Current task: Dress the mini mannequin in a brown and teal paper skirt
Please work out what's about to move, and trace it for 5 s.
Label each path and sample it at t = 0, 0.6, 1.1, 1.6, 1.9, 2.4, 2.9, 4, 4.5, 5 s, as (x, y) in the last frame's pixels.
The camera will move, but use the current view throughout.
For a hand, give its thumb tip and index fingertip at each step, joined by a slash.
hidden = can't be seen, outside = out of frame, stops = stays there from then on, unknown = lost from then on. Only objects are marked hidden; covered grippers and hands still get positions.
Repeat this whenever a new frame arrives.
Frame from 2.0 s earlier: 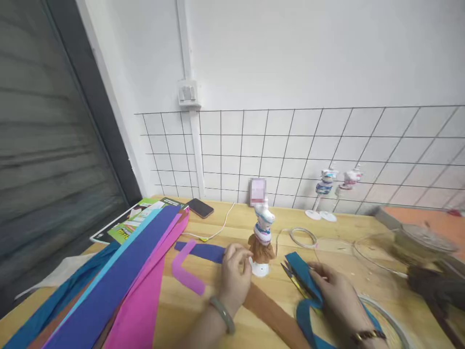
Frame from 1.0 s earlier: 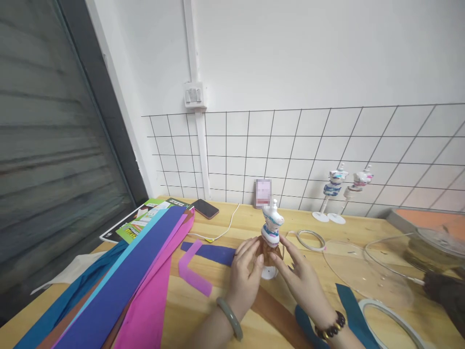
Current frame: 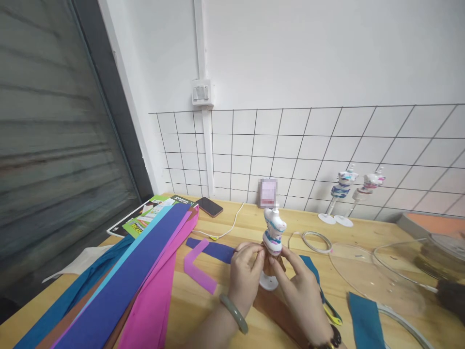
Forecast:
mini mannequin with brown paper skirt: (272, 245) (274, 246) (269, 244) (261, 241) (266, 245) (278, 262) (257, 246) (259, 246) (272, 259) (277, 261)
left hand: (262, 253)/(271, 253) (264, 260)/(275, 250) (268, 259)/(274, 247) (261, 251)/(263, 249) (266, 252)/(270, 246) (275, 261)/(281, 264) (255, 242)/(261, 244) (259, 246)/(260, 245) (272, 258)/(275, 258) (276, 260)/(282, 259)
right hand: (273, 259)/(273, 246) (273, 261)/(273, 248) (275, 269)/(269, 246) (272, 270)/(264, 246) (287, 255)/(283, 242) (281, 266)/(269, 256) (278, 265)/(277, 269) (262, 274)/(270, 300) (281, 264)/(275, 251) (280, 264)/(270, 254)

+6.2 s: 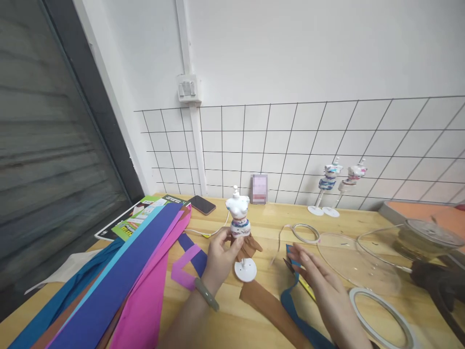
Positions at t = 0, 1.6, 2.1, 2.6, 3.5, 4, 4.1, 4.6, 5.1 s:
small white tape roll: (305, 233) (305, 233) (305, 233) (305, 239) (303, 258) (300, 260) (299, 263) (288, 282) (294, 292)
yellow thread snips: (305, 286) (305, 286) (305, 286) (305, 286) (305, 286) (305, 286) (305, 286) (305, 286) (312, 280)
large white tape roll: (381, 318) hidden hidden hidden (390, 322) stops
teal paper strip: (289, 301) (298, 309) stops
left hand: (242, 237)/(244, 232) (241, 239)/(234, 220) (237, 251)/(236, 239) (278, 286)/(279, 291) (294, 281)/(302, 297) (305, 299)/(304, 297) (302, 294)/(304, 299) (286, 271)/(286, 271) (291, 274)/(288, 283)

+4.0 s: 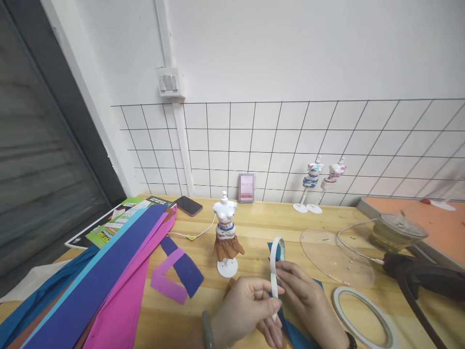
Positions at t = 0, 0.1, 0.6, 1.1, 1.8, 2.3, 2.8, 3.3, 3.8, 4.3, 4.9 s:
small white tape roll: (277, 264) (276, 267) (263, 288) (267, 300) (272, 304) (275, 307) (272, 312) (274, 318) (269, 310) (271, 318) (272, 319)
yellow thread snips: (291, 286) (291, 286) (291, 286) (291, 281) (294, 277) (293, 292) (290, 288) (297, 280) (292, 289) (289, 297) (288, 295)
left hand: (284, 302)/(285, 298) (281, 297)/(285, 300) (267, 273)/(268, 272) (271, 276)/(270, 284) (268, 273)/(266, 276) (279, 285)/(279, 282) (277, 286)/(272, 280) (280, 301)/(276, 296) (269, 284)/(265, 275) (277, 299)/(274, 287) (274, 304)/(275, 288)
right hand: (281, 283)/(269, 274) (275, 286)/(262, 279) (294, 271)/(288, 264) (291, 283)/(286, 269) (294, 271)/(287, 281) (273, 293)/(272, 287) (277, 285)/(272, 290) (278, 285)/(280, 300) (291, 287)/(294, 305) (286, 292)/(296, 315) (283, 293)/(293, 316)

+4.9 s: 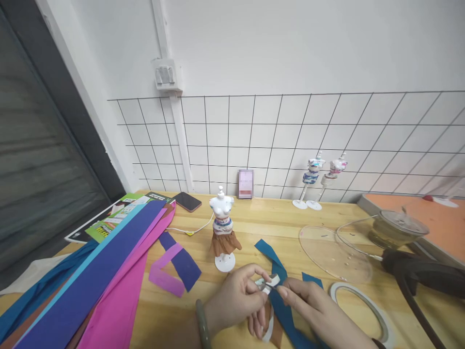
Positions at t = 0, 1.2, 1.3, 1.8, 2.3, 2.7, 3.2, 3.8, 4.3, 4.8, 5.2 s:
mini mannequin with brown paper skirt: (223, 231) (223, 231) (223, 231) (223, 231) (223, 231) (223, 231) (223, 231) (231, 229) (256, 255) (265, 259) (267, 258)
small white tape roll: (267, 314) (262, 303) (263, 302) (268, 305) stops
yellow thread snips: (283, 291) (285, 284) (291, 281) (305, 266) stops
left hand: (269, 299)/(271, 283) (265, 290)/(254, 248) (264, 289)/(253, 246) (257, 287)/(267, 259) (258, 296)/(270, 277) (258, 295)/(274, 284) (232, 244)/(220, 236) (235, 224)/(223, 204) (254, 245)/(258, 225) (265, 250)/(267, 223) (273, 264)/(268, 230)
right hand: (279, 288)/(288, 311) (283, 289)/(277, 290) (288, 287)/(283, 286) (301, 267)/(301, 269) (282, 280)/(275, 275) (277, 282)/(276, 288) (277, 289)/(275, 298) (282, 280)/(273, 273) (285, 279)/(288, 256) (283, 287)/(294, 256) (283, 288)/(294, 258)

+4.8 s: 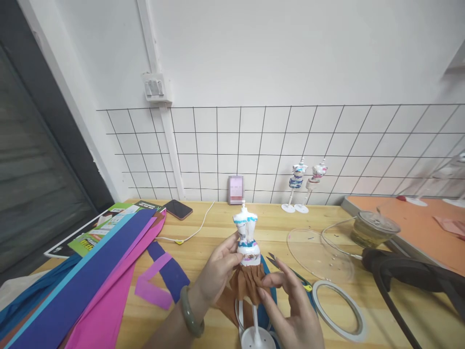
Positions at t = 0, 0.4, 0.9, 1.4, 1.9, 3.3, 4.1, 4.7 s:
mini mannequin with brown paper skirt: (250, 264) (252, 263) (253, 263) (255, 265) (257, 266) (259, 270) (263, 276) (261, 276)
left hand: (248, 255)/(251, 228) (255, 268)/(253, 235) (258, 272)/(257, 237) (262, 275)/(261, 241) (262, 278)/(262, 241) (265, 279)/(257, 233) (271, 288)/(262, 237) (269, 285)/(263, 237)
right hand: (267, 290)/(276, 260) (267, 291)/(275, 262) (265, 292)/(259, 274) (269, 286)/(262, 275) (268, 284)/(261, 273) (270, 288)/(264, 283) (270, 289)/(272, 292) (269, 287)/(271, 292)

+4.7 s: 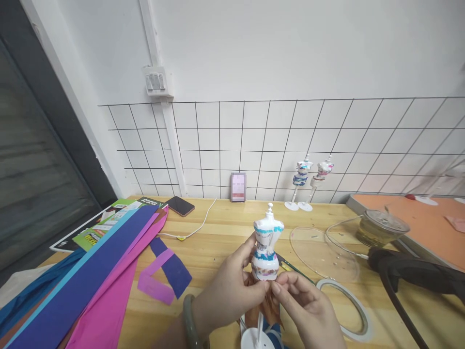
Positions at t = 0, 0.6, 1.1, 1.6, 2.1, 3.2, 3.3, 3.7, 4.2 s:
mini mannequin with brown paper skirt: (264, 274) (260, 270) (265, 273) (267, 275) (243, 253) (244, 252) (250, 254) (259, 243) (276, 236)
left hand: (273, 284)/(267, 235) (269, 278)/(263, 232) (275, 294)/(271, 240) (279, 284)/(276, 243) (248, 242)/(245, 230) (244, 243)/(248, 222) (246, 246)/(251, 224) (245, 239)/(241, 222) (248, 243)/(261, 266)
right hand: (273, 286)/(275, 290) (274, 285)/(275, 286) (277, 282)/(278, 288) (271, 282)/(279, 290) (271, 282)/(266, 277) (251, 302)/(247, 311) (250, 301)/(250, 318) (256, 293)/(256, 303) (267, 283)/(261, 281)

